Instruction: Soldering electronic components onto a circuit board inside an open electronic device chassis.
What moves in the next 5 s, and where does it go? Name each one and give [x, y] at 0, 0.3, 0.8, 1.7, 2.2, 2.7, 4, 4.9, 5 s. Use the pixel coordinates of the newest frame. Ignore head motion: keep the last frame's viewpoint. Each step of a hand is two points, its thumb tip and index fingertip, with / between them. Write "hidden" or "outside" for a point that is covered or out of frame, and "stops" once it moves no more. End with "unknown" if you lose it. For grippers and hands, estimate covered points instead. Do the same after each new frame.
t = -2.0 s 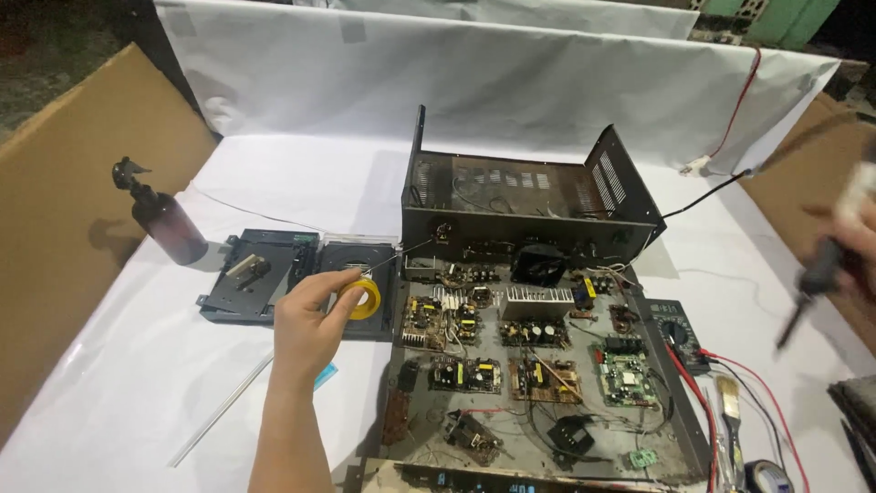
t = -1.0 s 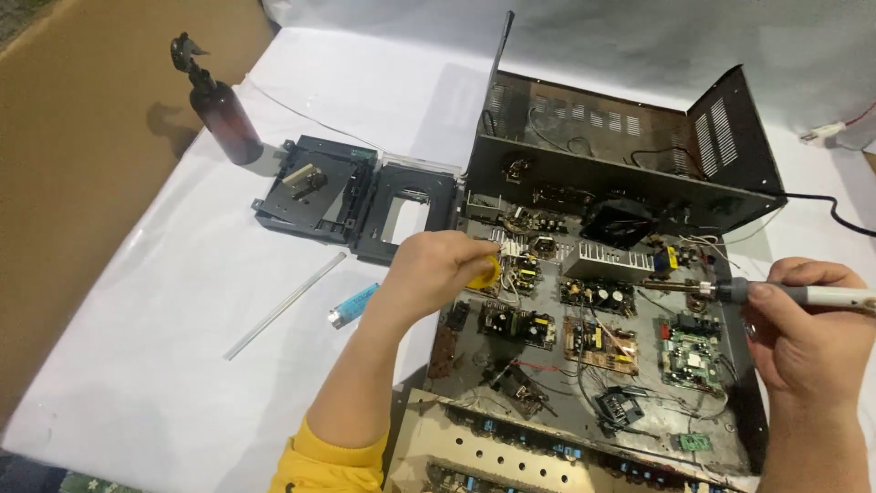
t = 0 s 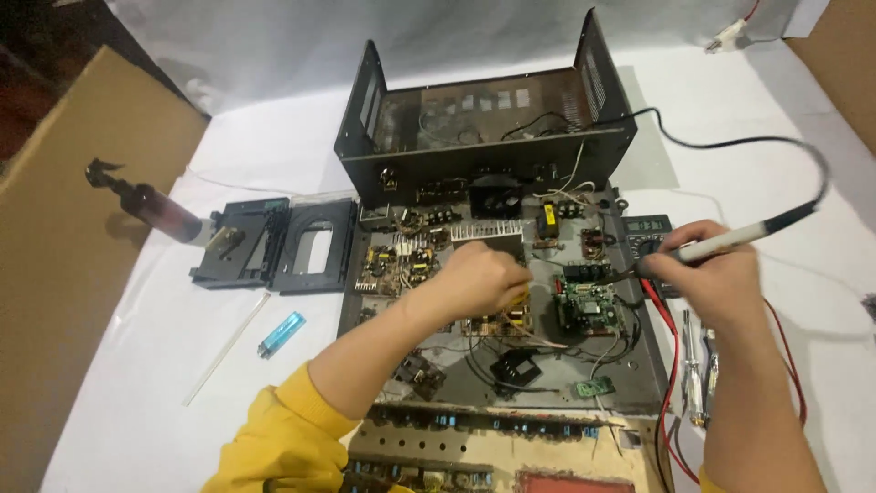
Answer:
soldering iron with white and grey handle: [691, 252] [669, 257] [650, 263] [647, 276] [648, 268] [651, 267] [656, 275] stops
left hand: [532, 284]/[527, 287] [523, 285]/[526, 283] [522, 285]/[523, 282] [523, 286]/[524, 283] [521, 279]/[521, 282] [526, 280]/[513, 288] [531, 292]/[521, 304] stops
right hand: [650, 262]/[665, 253] [637, 267]/[645, 260] [622, 267]/[631, 262] [623, 279]/[626, 272] [628, 273]/[631, 268] [629, 273]/[631, 266] [635, 281]/[637, 277] stops

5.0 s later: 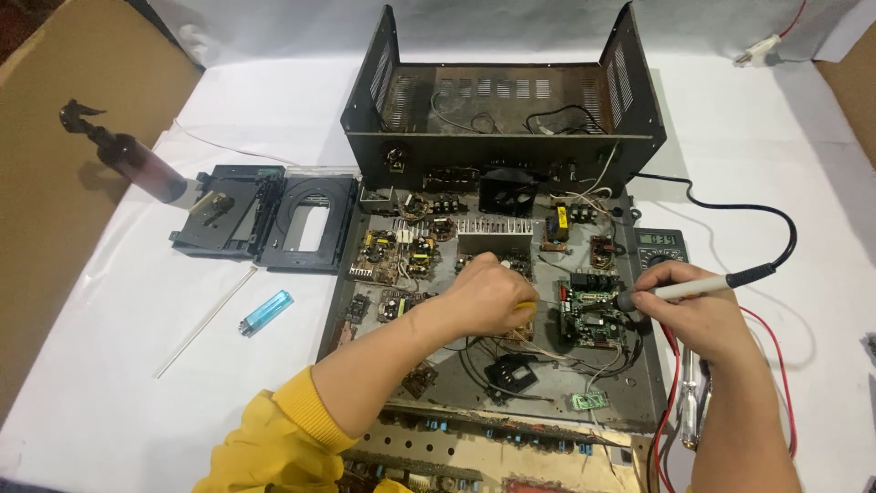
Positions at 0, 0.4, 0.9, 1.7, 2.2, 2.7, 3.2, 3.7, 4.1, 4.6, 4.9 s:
soldering iron with white and grey handle: [660, 294] [660, 296] [659, 296] [652, 308] [648, 310] [644, 313] [646, 311] [694, 295] [675, 296] [668, 299] [665, 299]
left hand: [531, 301]/[517, 314] [529, 299]/[516, 312] [529, 298]/[519, 310] [536, 310]/[526, 325] [539, 326]/[518, 327] [543, 332]/[516, 332] [540, 331]/[516, 328] [559, 306]/[527, 318] [560, 309]/[544, 317] stops
right hand: [636, 299]/[638, 294] [637, 301]/[640, 297] [637, 302]/[638, 297] [629, 315]/[628, 314] [621, 315]/[619, 315] [616, 318]/[615, 319] [617, 315]/[616, 320] [664, 299]/[666, 297] [645, 300]/[646, 294] [643, 304]/[643, 301] [642, 304]/[643, 304]

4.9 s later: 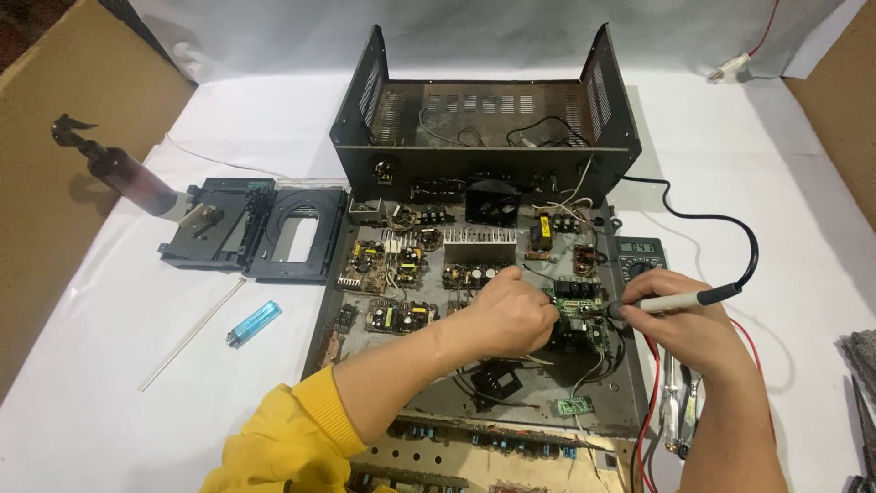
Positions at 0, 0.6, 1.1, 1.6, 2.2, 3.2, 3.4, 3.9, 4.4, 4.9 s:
soldering iron with white and grey handle: [646, 305] [667, 304] [662, 301] [660, 299] [659, 306] [667, 308] [667, 306] [676, 291] [655, 307] [648, 311]
right hand: [624, 311]/[625, 310] [640, 314]/[641, 306] [636, 310]/[637, 301] [636, 309]/[638, 298] [635, 317]/[632, 306] [642, 319]/[640, 308] [640, 316]/[641, 305] [653, 301]/[662, 286] [632, 319]/[631, 308] [627, 321]/[622, 311]

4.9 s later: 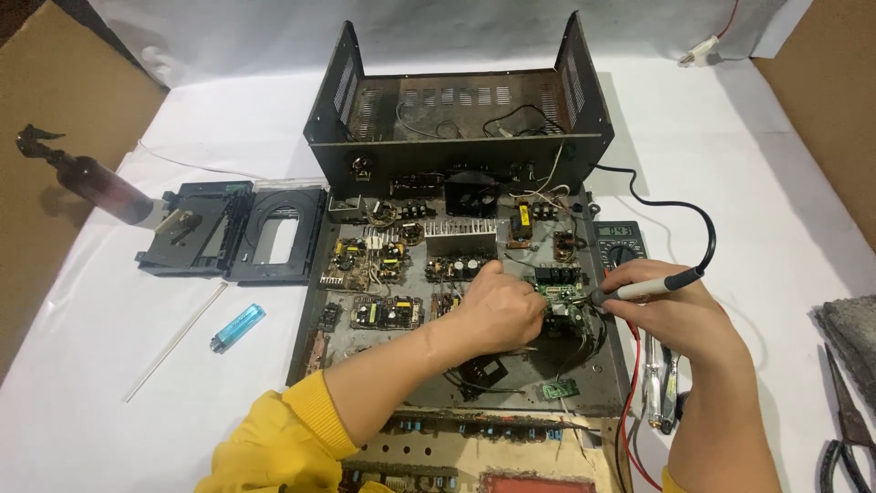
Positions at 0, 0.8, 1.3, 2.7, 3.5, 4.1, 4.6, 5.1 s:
soldering iron with white and grey handle: [626, 292] [629, 281] [605, 279] [609, 277] [631, 266] [592, 282] [586, 282] [603, 289]
yellow spool of solder wire: hidden [511, 290] [508, 289] hidden [538, 308] [549, 328] [549, 321] [530, 304]
left hand: [538, 307]/[517, 320] [506, 287]/[490, 298] [507, 296]/[499, 290] [499, 295]/[487, 302] [550, 303]/[543, 304] [556, 317]/[556, 319] [554, 305]/[560, 302] [537, 300]/[540, 297]
right hand: [606, 303]/[601, 293] [604, 291]/[605, 277] [583, 292]/[582, 275] [584, 285]/[585, 274] [594, 274]/[586, 265] [573, 303]/[565, 297] [571, 301]/[565, 295] [594, 304]/[601, 311]

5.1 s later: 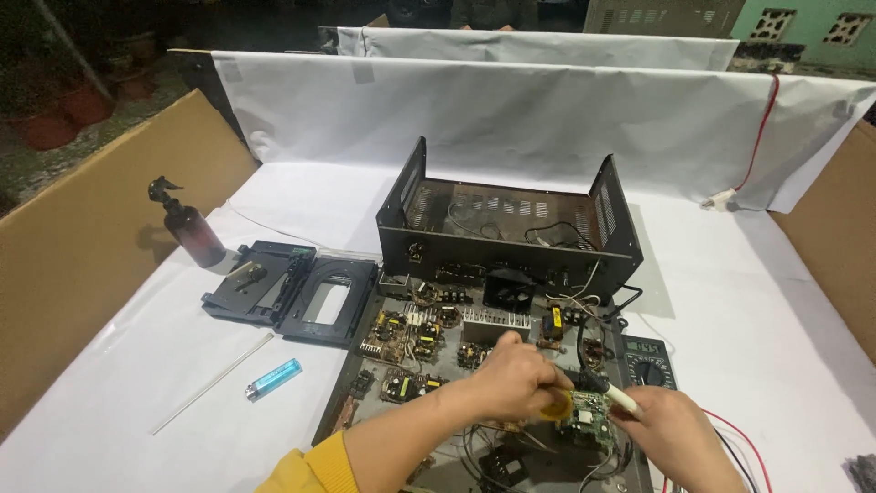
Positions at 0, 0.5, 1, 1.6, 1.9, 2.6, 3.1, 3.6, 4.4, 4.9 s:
soldering iron with white and grey handle: [626, 403] [691, 380] [704, 378] [662, 370] [659, 371] [653, 371] [652, 375] [669, 372] [657, 373] [652, 373]
yellow spool of solder wire: [554, 404] [528, 389] hidden hidden hidden hidden hidden hidden hidden hidden
left hand: [561, 401]/[564, 398] [543, 378]/[542, 376] [527, 345]/[516, 365] [544, 343]/[532, 358] [537, 348]/[532, 361] [528, 354]/[533, 363] [528, 354]/[533, 363] [529, 351]/[531, 360] [534, 357]/[540, 366] [527, 350]/[523, 349]
right hand: [616, 417]/[623, 425] [664, 392]/[652, 390] [704, 359]/[687, 366] [644, 368]/[646, 360] [641, 371]/[643, 360] [633, 372]/[635, 359] [631, 372]/[633, 361] [647, 371]/[649, 361] [637, 371]/[640, 361] [631, 374]/[638, 361]

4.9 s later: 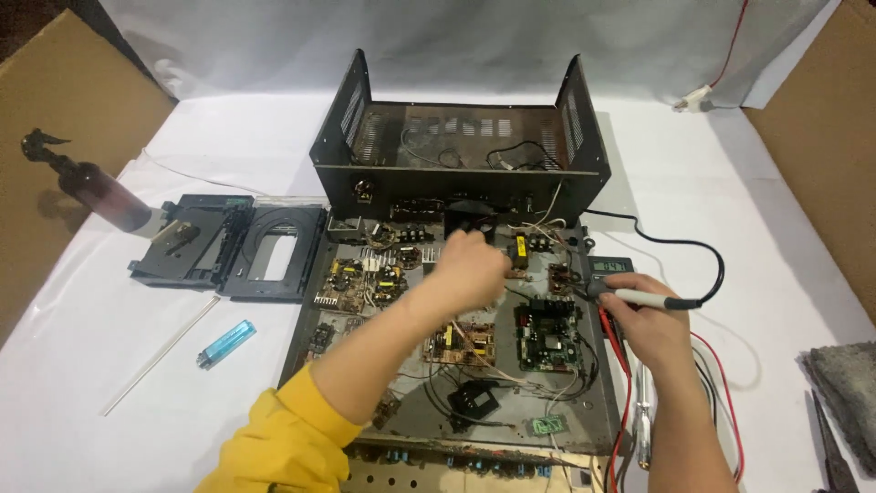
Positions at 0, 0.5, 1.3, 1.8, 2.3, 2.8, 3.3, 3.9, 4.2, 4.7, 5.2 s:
soldering iron with white and grey handle: [623, 294] [592, 292] [581, 295] [581, 297] [580, 297] [579, 298] [581, 298] [582, 297] [587, 297] [581, 299] [579, 298]
left hand: [496, 283]/[492, 283] [481, 269]/[477, 275] [486, 272]/[480, 281] [487, 278]/[483, 285] [486, 279]/[485, 284] [487, 279]/[487, 286] [489, 272]/[489, 280] [490, 273]/[488, 282] [489, 274]/[487, 282] [472, 277]/[474, 287] [488, 272]/[488, 280]
right hand: [602, 298]/[609, 283] [579, 291]/[581, 280] [567, 294]/[568, 282] [569, 293]/[572, 281] [569, 293]/[570, 280] [566, 296]/[564, 282] [568, 296]/[566, 280] [571, 295]/[571, 281] [576, 296]/[575, 281] [570, 301]/[568, 288] [567, 296]/[565, 281]

